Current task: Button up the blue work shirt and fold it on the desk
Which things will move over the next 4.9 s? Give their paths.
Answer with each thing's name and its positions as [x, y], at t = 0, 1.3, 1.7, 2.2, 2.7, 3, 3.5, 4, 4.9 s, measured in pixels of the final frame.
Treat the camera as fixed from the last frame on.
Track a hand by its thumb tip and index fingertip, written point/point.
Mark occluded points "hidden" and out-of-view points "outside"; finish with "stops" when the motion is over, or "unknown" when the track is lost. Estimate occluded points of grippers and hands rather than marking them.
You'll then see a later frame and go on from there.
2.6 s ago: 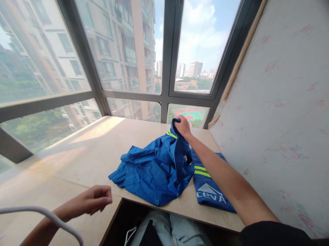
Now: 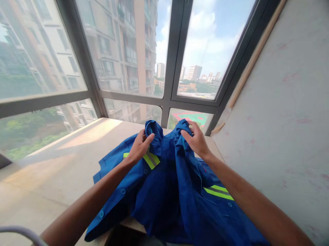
blue short-sleeved work shirt: [162, 178] [155, 156] [153, 167] [151, 170] [157, 176] [157, 176] [156, 178] [156, 168] [156, 167]
left hand: [150, 133]/[150, 132] [99, 133]/[100, 132] [121, 168]/[119, 158] [102, 182]/[94, 182] [142, 175]/[141, 168] [145, 191]/[144, 179] [127, 207]/[118, 196] [158, 198]/[156, 176] [134, 171]/[128, 170]
right hand: [184, 132]/[186, 124] [194, 128]/[194, 128] [177, 170]/[177, 162] [176, 191]/[180, 180] [175, 192]/[181, 178] [178, 195]/[181, 182] [181, 196]/[181, 183] [169, 195]/[169, 181] [200, 165]/[203, 160]

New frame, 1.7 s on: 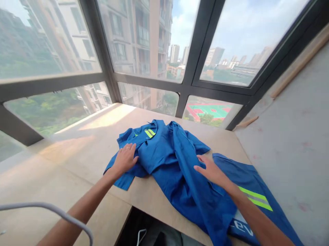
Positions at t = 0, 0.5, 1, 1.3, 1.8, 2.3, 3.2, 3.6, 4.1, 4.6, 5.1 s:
blue short-sleeved work shirt: [170, 157] [167, 160] [174, 167] [174, 166] [173, 169] [172, 159] [174, 158] [169, 158] [167, 158] [168, 173] [168, 171]
left hand: [136, 154]/[135, 144] [119, 165]/[111, 164] [162, 166]/[159, 158] [163, 182]/[160, 168] [144, 194]/[134, 182] [175, 189]/[172, 166] [151, 160]/[144, 158] [169, 184]/[164, 167] [150, 177]/[149, 170] [154, 179]/[149, 165] [161, 219]/[167, 214]
right hand: [195, 164]/[195, 155] [193, 185]/[197, 174] [192, 185]/[198, 172] [194, 188]/[197, 175] [199, 190]/[198, 177] [186, 188]/[186, 173] [228, 163]/[230, 157] [183, 196]/[173, 181] [186, 181]/[181, 179] [191, 177]/[187, 170] [182, 205]/[173, 195]

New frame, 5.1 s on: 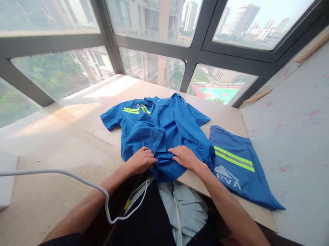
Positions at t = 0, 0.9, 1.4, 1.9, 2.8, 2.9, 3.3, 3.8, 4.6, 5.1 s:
blue short-sleeved work shirt: [163, 133] [165, 134] [167, 129] [169, 125] [168, 123] stops
right hand: [173, 160]/[167, 152] [190, 123]/[191, 115] [187, 116]/[192, 112] [193, 114]/[197, 111] [184, 147]/[190, 135] [184, 147]/[189, 137] [183, 145]/[187, 137] [194, 149]/[195, 143] [183, 159]/[180, 156] [186, 160]/[184, 158]

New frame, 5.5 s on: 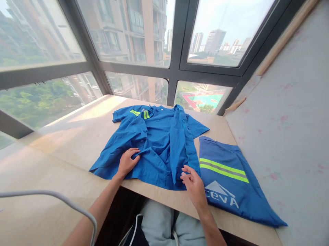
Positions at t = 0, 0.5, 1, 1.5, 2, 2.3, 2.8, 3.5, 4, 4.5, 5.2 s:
blue short-sleeved work shirt: [156, 142] [156, 143] [155, 142] [150, 141] [149, 140] [149, 143] stops
left hand: [140, 155]/[141, 152] [140, 158]/[138, 150] [139, 160]/[141, 152] [139, 159]/[141, 154] [136, 168]/[142, 156] [128, 163]/[135, 158] [133, 164]/[140, 165] [137, 161]/[138, 162] [140, 166]/[143, 160] [142, 164]/[143, 163] [143, 168]/[142, 159]
right hand: [184, 173]/[183, 166] [191, 158]/[193, 155] [192, 150]/[197, 154] [155, 155]/[154, 145] [143, 175]/[146, 157] [150, 171]/[150, 158] [156, 160]/[155, 159] [156, 161]/[156, 160] [148, 163]/[147, 161] [150, 163]/[149, 163] [147, 165]/[146, 167]

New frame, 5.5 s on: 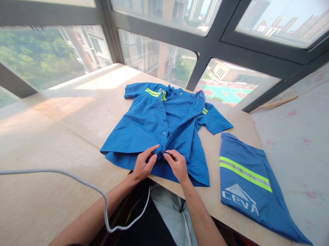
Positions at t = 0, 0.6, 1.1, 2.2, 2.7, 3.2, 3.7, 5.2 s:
left hand: [156, 155]/[159, 146] [158, 154]/[159, 147] [157, 154]/[159, 145] [158, 149]/[156, 145] [163, 153]/[164, 152] [165, 153]/[163, 156] [162, 152]/[163, 154] [146, 147]/[151, 147]
right hand: [165, 153]/[163, 154] [164, 153]/[162, 153] [160, 158]/[159, 149] [166, 150]/[163, 145] [167, 150]/[164, 146] [167, 150]/[163, 149] [168, 151]/[165, 149] [186, 159]/[182, 155]

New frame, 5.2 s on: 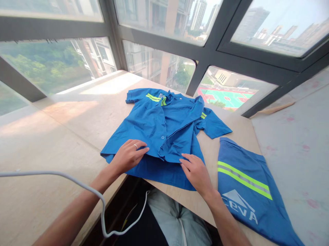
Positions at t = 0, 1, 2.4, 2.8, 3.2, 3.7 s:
blue short-sleeved work shirt: [164, 133] [163, 140] [173, 134] [172, 133] [172, 133] [172, 136]
left hand: [144, 150]/[149, 150] [121, 184]/[128, 174] [147, 168]/[149, 167] [151, 165]/[155, 164] [153, 168]/[154, 170] [158, 167]/[159, 161]
right hand: [184, 163]/[179, 159] [183, 195]/[178, 186] [189, 175]/[187, 176] [188, 173]/[184, 174] [192, 177]/[189, 179] [185, 168]/[181, 166]

